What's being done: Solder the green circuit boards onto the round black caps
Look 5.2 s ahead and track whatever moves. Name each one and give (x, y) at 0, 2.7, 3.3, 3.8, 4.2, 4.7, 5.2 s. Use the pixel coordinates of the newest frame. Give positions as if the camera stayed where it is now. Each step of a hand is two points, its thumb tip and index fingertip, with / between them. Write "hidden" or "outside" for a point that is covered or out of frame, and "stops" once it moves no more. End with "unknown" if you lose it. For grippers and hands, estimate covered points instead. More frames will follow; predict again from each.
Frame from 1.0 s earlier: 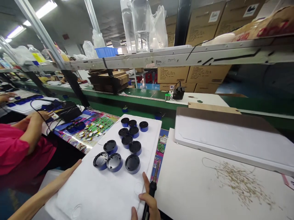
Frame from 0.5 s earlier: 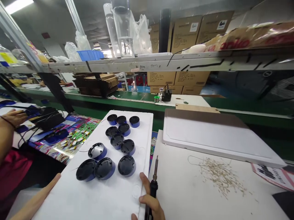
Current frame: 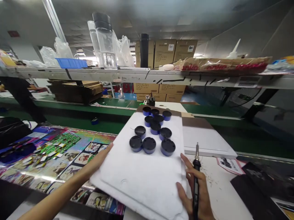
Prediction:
round black and blue cap: (136, 144) (173, 133) (172, 132) (174, 129) (175, 125) (175, 125) (177, 170)
round black and blue cap: (140, 132) (172, 126) (172, 126) (173, 123) (174, 120) stops
left hand: (114, 144)/(119, 151) (154, 147)/(153, 143) (149, 144)/(153, 142) (150, 152)/(153, 138) (149, 151)/(152, 139) (177, 130)/(174, 124) (175, 179)/(172, 169)
right hand: (179, 180)/(184, 172) (208, 180)/(204, 169) (186, 173)/(184, 165) (186, 164)/(186, 158) (187, 158)/(187, 152) (193, 166)/(194, 160) (193, 188)/(202, 182)

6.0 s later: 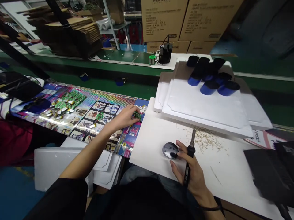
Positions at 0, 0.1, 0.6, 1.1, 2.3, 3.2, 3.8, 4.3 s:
round black and blue cap: (170, 150) (170, 150) (170, 150) (170, 150) (167, 145) (172, 149) stops
round green circuit board: (136, 115) (134, 114) (175, 137) (191, 149) (176, 149) (171, 151) stops
left hand: (139, 119)/(139, 115) (141, 117)/(138, 114) (176, 138)/(165, 134) (178, 144)/(175, 137) (168, 148)/(172, 145) (170, 144)/(165, 145) (172, 149)/(169, 148) (172, 150)/(170, 151)
right hand: (173, 162)/(177, 154) (176, 161)/(181, 154) (169, 148)/(184, 143) (183, 158)/(199, 156) (176, 158)/(177, 150) (173, 157)/(174, 154) (176, 156)/(179, 153) (174, 152)/(181, 150)

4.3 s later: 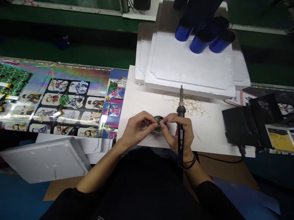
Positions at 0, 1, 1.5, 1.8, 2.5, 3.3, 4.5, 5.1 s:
left hand: (159, 124)/(157, 125) (159, 125)/(157, 126) (154, 127)/(155, 129) (153, 127)/(155, 129) (154, 126)/(155, 129) (154, 125)/(154, 129) (154, 125)/(155, 129) (157, 127)/(158, 127)
right hand: (162, 125)/(168, 122) (161, 126)/(164, 124) (205, 133)/(204, 115) (198, 131)/(200, 125) (184, 135)/(183, 131) (182, 133)/(181, 130) (183, 134)/(182, 123) (161, 131)/(164, 122)

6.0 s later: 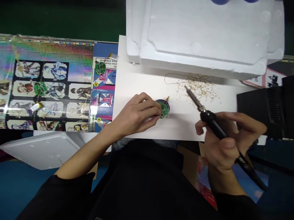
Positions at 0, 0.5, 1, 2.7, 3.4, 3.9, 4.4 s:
round green circuit board: (163, 110) (163, 110) (162, 110) (163, 110) (172, 107) stops
left hand: (159, 115)/(160, 117) (160, 115)/(161, 116) (160, 116)/(161, 116) (159, 116)/(161, 117) (155, 114)/(160, 112) (150, 108)/(154, 107) (150, 108)/(155, 104)
right hand: (217, 138)/(225, 117) (194, 143)/(196, 137) (192, 140)/(195, 133) unknown

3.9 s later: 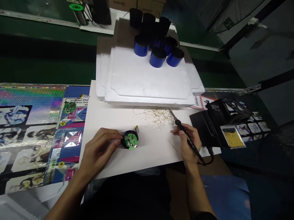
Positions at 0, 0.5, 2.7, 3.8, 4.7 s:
round black and blue cap: (130, 139) (129, 140) outside stops
round black and blue cap: (141, 46) (141, 46) (141, 46) (139, 46) (124, 140)
round green circuit board: (132, 141) (129, 143) outside stops
round green circuit board: (70, 107) (70, 107) (66, 110) (156, 130) (140, 140)
left hand: (118, 141)/(122, 140) (119, 141)/(123, 137) (61, 108)/(61, 106) (140, 54)/(140, 42) (124, 151)/(118, 122)

